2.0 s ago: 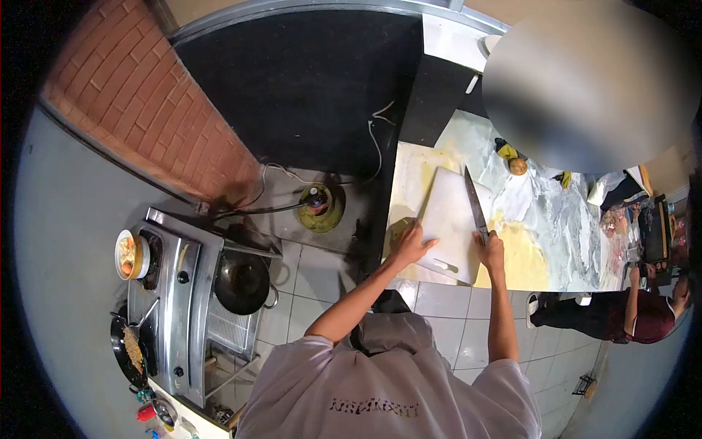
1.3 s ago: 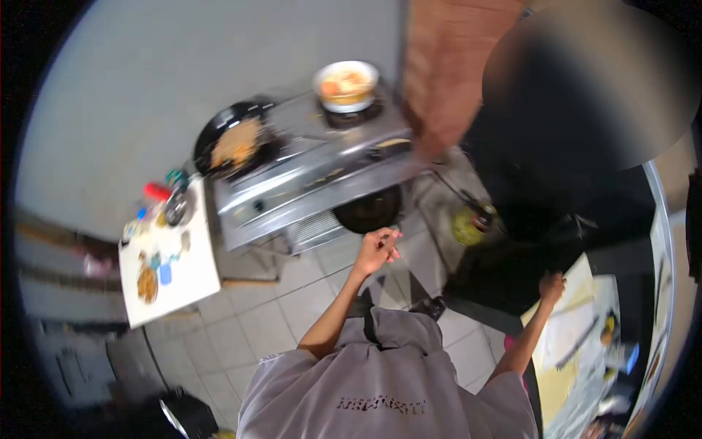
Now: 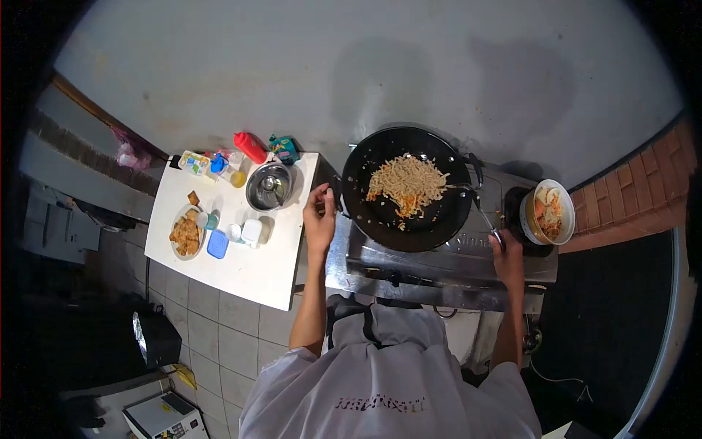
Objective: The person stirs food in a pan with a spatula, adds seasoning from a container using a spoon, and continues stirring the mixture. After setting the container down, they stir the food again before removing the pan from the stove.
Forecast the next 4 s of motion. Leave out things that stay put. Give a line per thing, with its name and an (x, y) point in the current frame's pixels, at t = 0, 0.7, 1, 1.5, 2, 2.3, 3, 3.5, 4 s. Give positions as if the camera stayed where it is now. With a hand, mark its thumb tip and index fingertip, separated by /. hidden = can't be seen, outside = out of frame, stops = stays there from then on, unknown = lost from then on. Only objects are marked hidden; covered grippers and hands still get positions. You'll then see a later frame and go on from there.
metal slotted spatula: (476, 202) (393, 229) (358, 252) (428, 226) (472, 212) (460, 186) (420, 175) (399, 189) (413, 163)
left hand: (332, 190)/(329, 183) (288, 322)/(291, 308) (261, 351)/(264, 339) (312, 341)/(310, 330) (340, 231)/(334, 215) (340, 194)/(331, 184) stops
right hand: (492, 235)/(496, 234) (399, 249)/(393, 258) (363, 266)/(357, 274) (427, 269)/(426, 260) (492, 238)/(499, 233) (489, 180)/(498, 184) (433, 153)/(439, 157) (409, 182)/(413, 178) (421, 148)/(427, 159)

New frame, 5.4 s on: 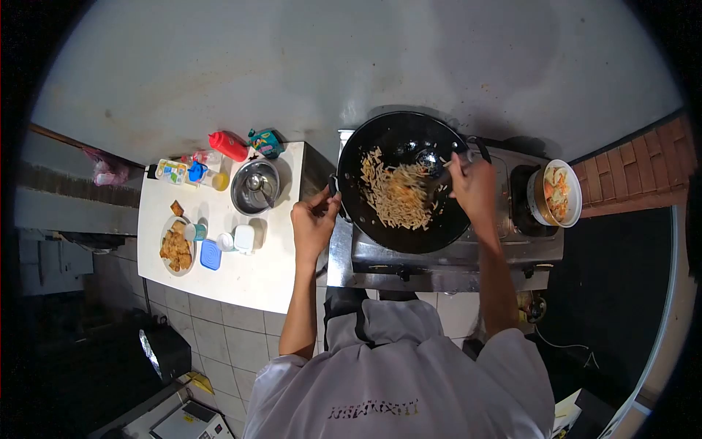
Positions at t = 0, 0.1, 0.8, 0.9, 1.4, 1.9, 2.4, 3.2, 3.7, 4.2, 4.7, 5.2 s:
metal slotted spatula: (434, 176) (431, 168) (455, 180) (453, 183) (423, 164) (400, 165) (426, 166) (443, 143) (422, 192) (424, 169) (417, 178) (435, 164)
right hand: (455, 149)/(461, 163) (444, 146)/(449, 162) (471, 154)/(474, 163) (467, 148)/(474, 158) (434, 141)/(443, 151) (416, 134)/(422, 143) (430, 138)/(438, 149) (453, 127)/(460, 129) (437, 185)/(444, 181) (442, 144)/(444, 161) (429, 154)/(434, 157) (443, 158)/(447, 154)

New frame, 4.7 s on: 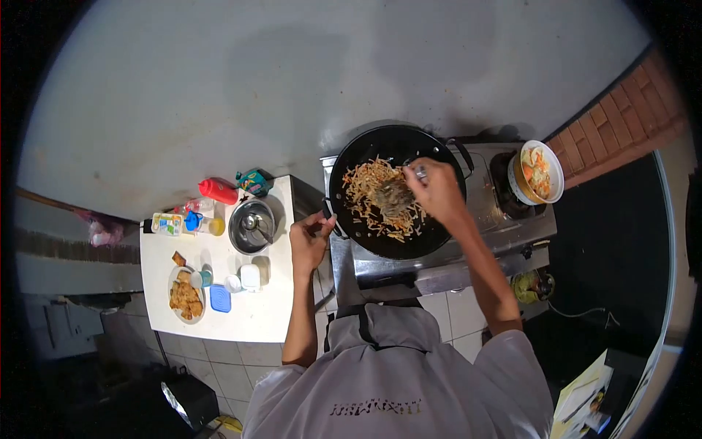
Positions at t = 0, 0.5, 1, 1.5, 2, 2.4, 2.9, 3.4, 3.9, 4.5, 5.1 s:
metal slotted spatula: (400, 191) (414, 175) (421, 188) (400, 192) (415, 181) (417, 185) (422, 210) (383, 206) (413, 179) (395, 182) (392, 187)
right hand: (407, 167)/(412, 168) (420, 168)/(423, 163) (426, 155)/(428, 167) (406, 167)/(413, 172) (419, 151)/(428, 166) (415, 154)/(423, 159) (431, 211)/(432, 205) (391, 199)/(395, 193) (423, 156)/(427, 166) (407, 158)/(413, 162) (393, 165)/(400, 170)

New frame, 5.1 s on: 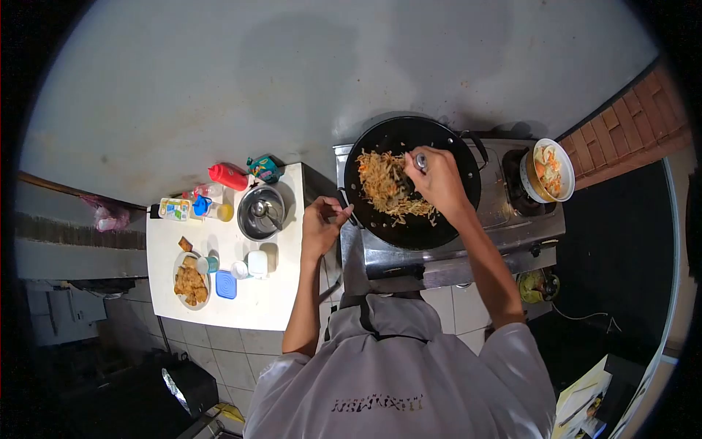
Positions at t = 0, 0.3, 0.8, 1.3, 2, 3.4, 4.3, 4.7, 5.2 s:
metal slotted spatula: (408, 176) (419, 137) (408, 187) (431, 172) (428, 176) (449, 163) (437, 185) (425, 168) (410, 196)
right hand: (410, 154)/(416, 160) (435, 130)/(435, 125) (427, 179)/(428, 173) (434, 147)/(437, 158) (436, 160)/(440, 159) (464, 148)/(470, 150) (443, 177)/(449, 175) (432, 147)/(441, 159) (417, 185)/(419, 181)

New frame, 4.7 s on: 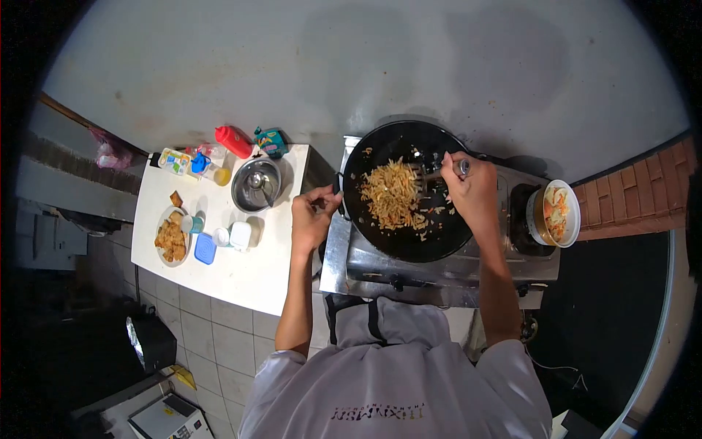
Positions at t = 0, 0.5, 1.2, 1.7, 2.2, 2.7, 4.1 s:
metal slotted spatula: (431, 177) (408, 201) (393, 189) (398, 178) (435, 173) (415, 153) (378, 197)
right hand: (443, 157)/(450, 172) (419, 192)/(421, 188) (402, 179)/(406, 178) (413, 161)/(419, 165) (442, 153)/(448, 170) (438, 156)/(434, 148) (396, 189)/(402, 185)

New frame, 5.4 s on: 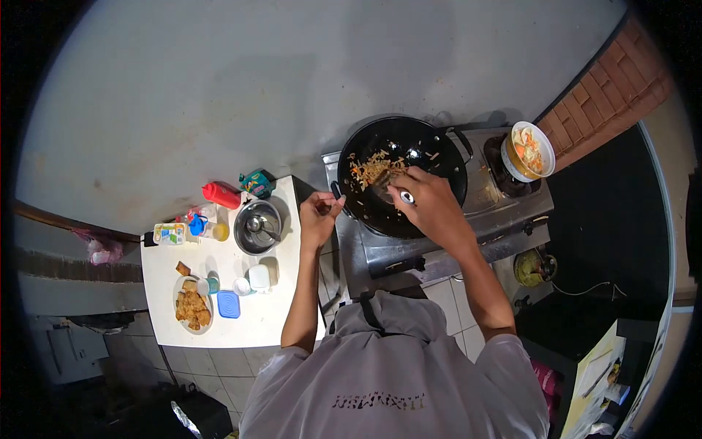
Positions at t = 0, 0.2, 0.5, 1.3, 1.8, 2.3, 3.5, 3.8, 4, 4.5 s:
metal slotted spatula: (387, 185) (377, 181) (377, 171) (400, 159) (412, 169) (393, 151) (413, 164) (405, 157) (404, 157) (405, 145)
left hand: (343, 198)/(333, 196) (343, 198)/(334, 196) (344, 198)/(334, 197) (343, 200)/(333, 201) (341, 199)/(332, 199) (344, 200)/(335, 200) (343, 202)/(334, 202) (345, 203)/(335, 202) (343, 202)/(333, 202) (332, 186)/(327, 184)
right hand: (394, 191)/(395, 183) (379, 180)/(382, 175) (375, 152)/(381, 154) (411, 131)/(417, 138) (420, 135)/(426, 144) (415, 138)/(418, 137) (422, 104)/(424, 127) (403, 113)/(410, 136) (401, 115)/(415, 135) (413, 106)/(420, 125)

